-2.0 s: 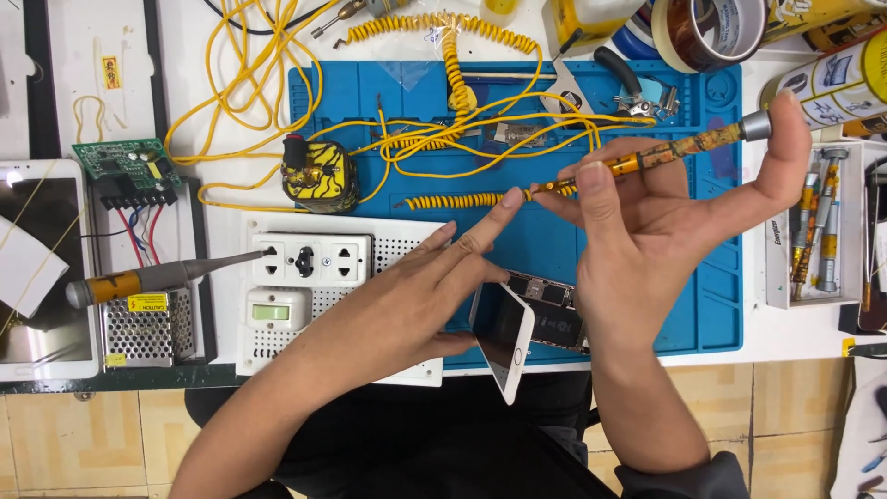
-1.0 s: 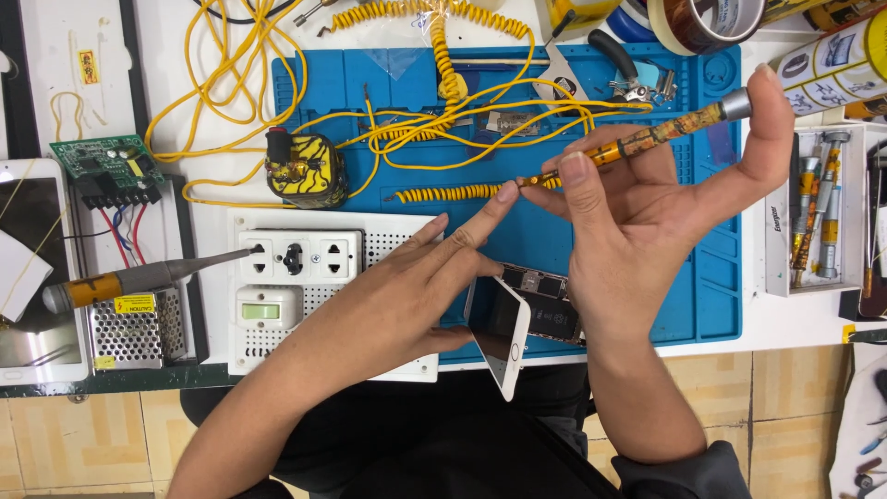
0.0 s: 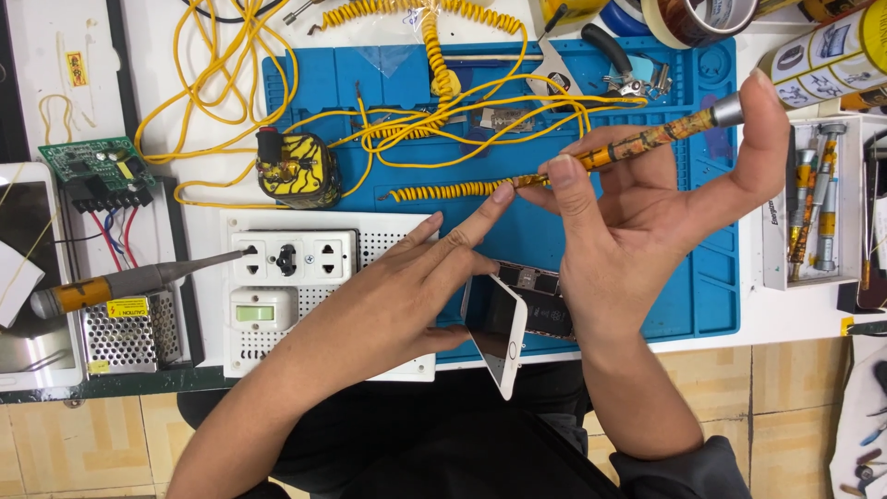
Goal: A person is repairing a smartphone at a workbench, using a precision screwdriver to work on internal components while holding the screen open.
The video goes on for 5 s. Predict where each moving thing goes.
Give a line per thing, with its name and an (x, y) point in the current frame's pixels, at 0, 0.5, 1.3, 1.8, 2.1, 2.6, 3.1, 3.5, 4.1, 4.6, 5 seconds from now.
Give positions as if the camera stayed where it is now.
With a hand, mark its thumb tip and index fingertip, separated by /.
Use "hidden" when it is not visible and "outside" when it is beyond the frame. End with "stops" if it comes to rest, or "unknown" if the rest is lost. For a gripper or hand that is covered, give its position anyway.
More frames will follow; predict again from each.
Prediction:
yellow patterned precision screwdriver: (629, 146) (634, 145) (635, 254) (568, 277) (558, 273) stops
left hand: (471, 338)/(479, 293) (471, 336)/(479, 293) (474, 329)/(486, 269) (468, 324)/(472, 278) (472, 318)/(470, 282) (468, 318)/(469, 282) (467, 318)/(465, 283) (468, 320)/(465, 283) (467, 319)/(463, 284) (465, 325)/(468, 281) (477, 324)/(469, 277)
right hand: (563, 152)/(748, 106) (563, 152)/(751, 106) (572, 246)/(677, 244) (528, 268)/(585, 284) (522, 271)/(567, 275) (513, 273)/(558, 277) (514, 278)/(563, 278) (513, 272)/(563, 278) (517, 277)/(564, 278) (523, 274)/(579, 275) (518, 277)/(573, 279)

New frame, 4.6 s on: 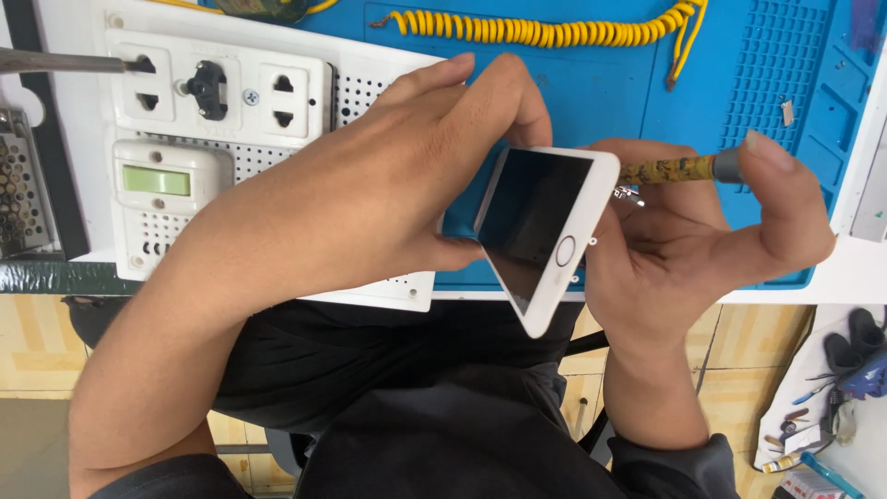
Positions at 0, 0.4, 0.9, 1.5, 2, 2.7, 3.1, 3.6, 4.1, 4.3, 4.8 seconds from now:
yellow patterned precision screwdriver: (665, 171) (673, 170) (668, 173) (672, 171) (667, 176) (669, 179) (669, 184) (733, 125) (760, 87) (756, 85) (793, 75)
opened white smartphone: (545, 229) (554, 225) (553, 224) (553, 220) (554, 220) (555, 217) (554, 218) (555, 231) (572, 224) (575, 222) (588, 220)
left hand: (487, 243)/(517, 167) (505, 244)/(519, 161) (502, 249)/(518, 158) (510, 250)/(513, 159) (513, 255)/(514, 159) (505, 248)/(514, 157) (509, 252)/(514, 159) (519, 270)/(518, 168) (499, 264)/(551, 172) (509, 272)/(559, 173) (519, 286)/(587, 178)
right hand: (587, 176)/(737, 165) (581, 178)/(734, 167) (599, 178)/(739, 169) (601, 186)/(746, 166) (598, 181)/(731, 177) (603, 181)/(724, 185) (602, 185)/(725, 187) (653, 135)/(885, 71) (700, 105)/outside (689, 106)/outside (732, 91)/outside

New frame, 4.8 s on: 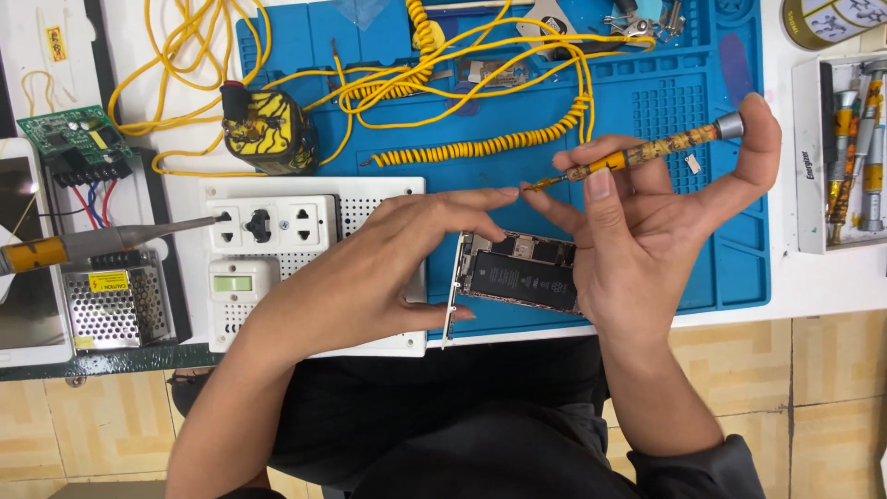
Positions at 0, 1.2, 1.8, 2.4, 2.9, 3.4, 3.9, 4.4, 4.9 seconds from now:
yellow patterned precision screwdriver: (635, 155) (641, 154) (639, 157) (641, 157) (642, 156) (644, 158) (646, 157) (565, 236) (550, 231)
opened white smartphone: (510, 272) (514, 268) (510, 268) (510, 270) (511, 271) (510, 271) (511, 269) (488, 279) (483, 282)
left hand: (475, 325)/(497, 245) (475, 323)/(483, 263) (470, 320)/(479, 261) (472, 317)/(478, 266) (472, 317)/(479, 266) (470, 317)/(480, 265) (469, 316)/(482, 255) (454, 312)/(476, 250) (454, 298)/(473, 249)
right hand: (591, 173)/(740, 113) (601, 168)/(745, 109) (605, 164)/(737, 113) (601, 162)/(735, 111) (598, 162)/(738, 112) (604, 159)/(743, 112) (607, 168)/(746, 115) (542, 233)/(599, 218) (524, 234)/(564, 219)

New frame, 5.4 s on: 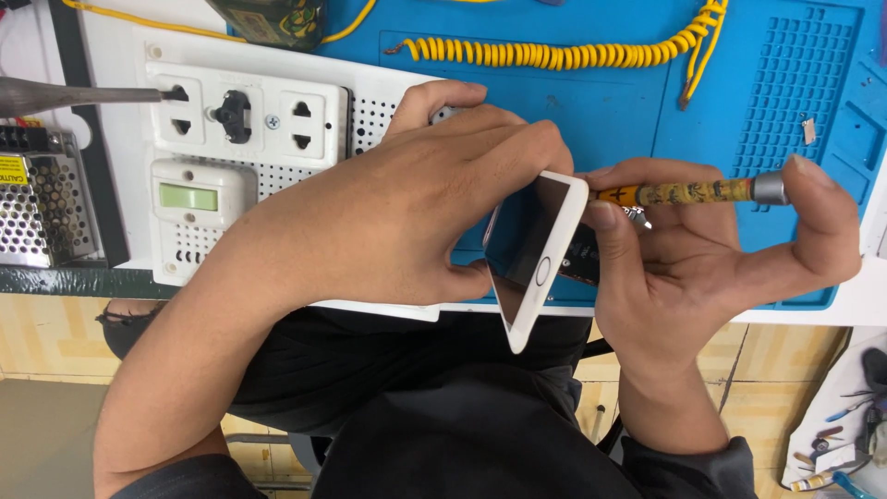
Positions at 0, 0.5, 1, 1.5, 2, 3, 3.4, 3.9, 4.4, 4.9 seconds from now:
yellow patterned precision screwdriver: (679, 193) (675, 190) (674, 192) (677, 189) (676, 190) (649, 229) (624, 255) (654, 225) (715, 163) (716, 137)
opened white smartphone: (543, 252) (544, 252) (544, 251) (543, 250) (543, 250) (543, 246) (548, 241) (550, 239) (549, 248) (572, 261)
left hand: (490, 260)/(540, 209) (493, 262)/(539, 204) (486, 266)/(534, 204) (493, 267)/(535, 206) (490, 268)/(535, 204) (491, 268)/(535, 195) (497, 275)/(537, 192) (495, 273)/(532, 193) (492, 262)/(522, 208) (572, 307)/(614, 175)
right hand: (603, 189)/(759, 184) (602, 186)/(761, 181) (600, 191)/(746, 184) (607, 188)/(752, 179) (604, 190)/(749, 179) (606, 198)/(681, 247) (583, 233)/(665, 290) (608, 215)/(694, 242) (664, 161)/(851, 130) (694, 163)/(831, 60)

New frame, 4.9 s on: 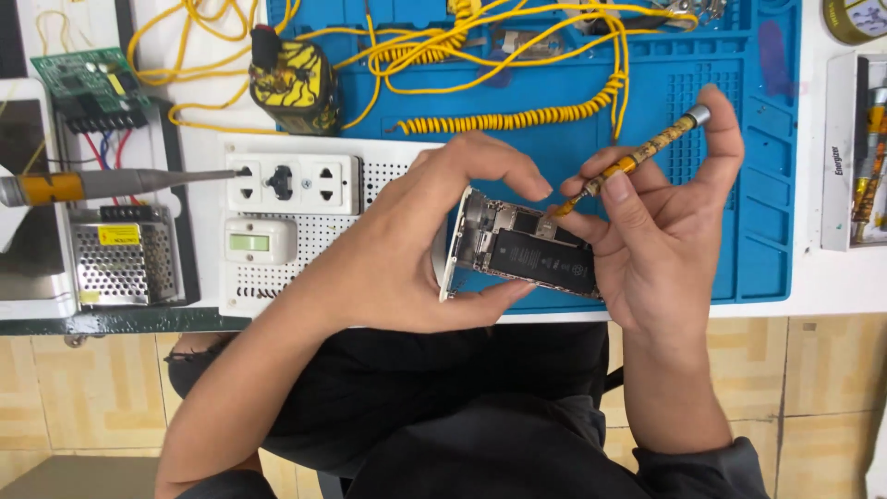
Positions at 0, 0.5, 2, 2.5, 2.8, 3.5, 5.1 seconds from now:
yellow patterned precision screwdriver: (631, 162) (638, 176) (694, 218) (695, 219) (716, 207) (593, 208) (614, 232)
opened white smartphone: (516, 249) (523, 228) (530, 232) (530, 232) (534, 234) (506, 246) (507, 243)
left hand: (526, 287)/(527, 187) (567, 266)/(549, 249) (554, 273)/(559, 243) (555, 269)/(556, 244) (558, 317)/(554, 248) (497, 284)/(567, 241) (488, 235)/(570, 240)
right hand: (613, 181)/(701, 101) (635, 200)/(707, 103) (660, 237)/(836, 175) (659, 240)/(845, 178) (652, 238)/(850, 178) (570, 206)/(627, 189) (637, 214)/(628, 201)

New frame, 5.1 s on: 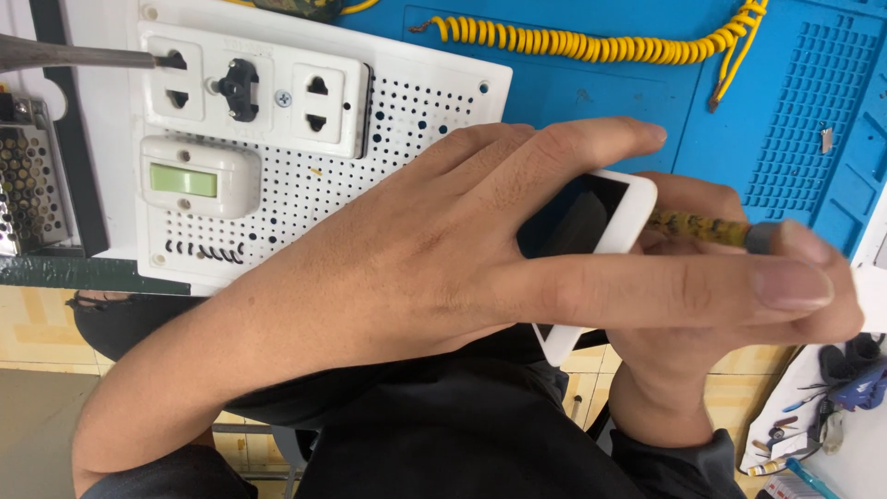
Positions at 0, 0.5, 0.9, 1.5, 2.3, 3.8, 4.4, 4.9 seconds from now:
yellow patterned precision screwdriver: (700, 227) (686, 228) (693, 232) (687, 254) (810, 226) (566, 272) (816, 379) (850, 316)
opened white smartphone: (582, 233) (592, 221) (590, 226) (584, 244) (615, 233) (600, 208) (668, 245) (727, 286)
left hand: (544, 212)/(704, 255) (523, 218)/(687, 222) (522, 229)/(691, 232) (546, 242)/(682, 236) (536, 244)/(654, 192) (552, 247)/(692, 291) (558, 424)/(654, 230) (618, 360)/(644, 199)
right hand: (731, 207)/(744, 193) (713, 196)/(675, 190) (715, 242)/(744, 250) (653, 232)/(660, 204) (746, 226)/(793, 211) (560, 260)/(556, 207) (750, 341)/(745, 309) (785, 306)/outside

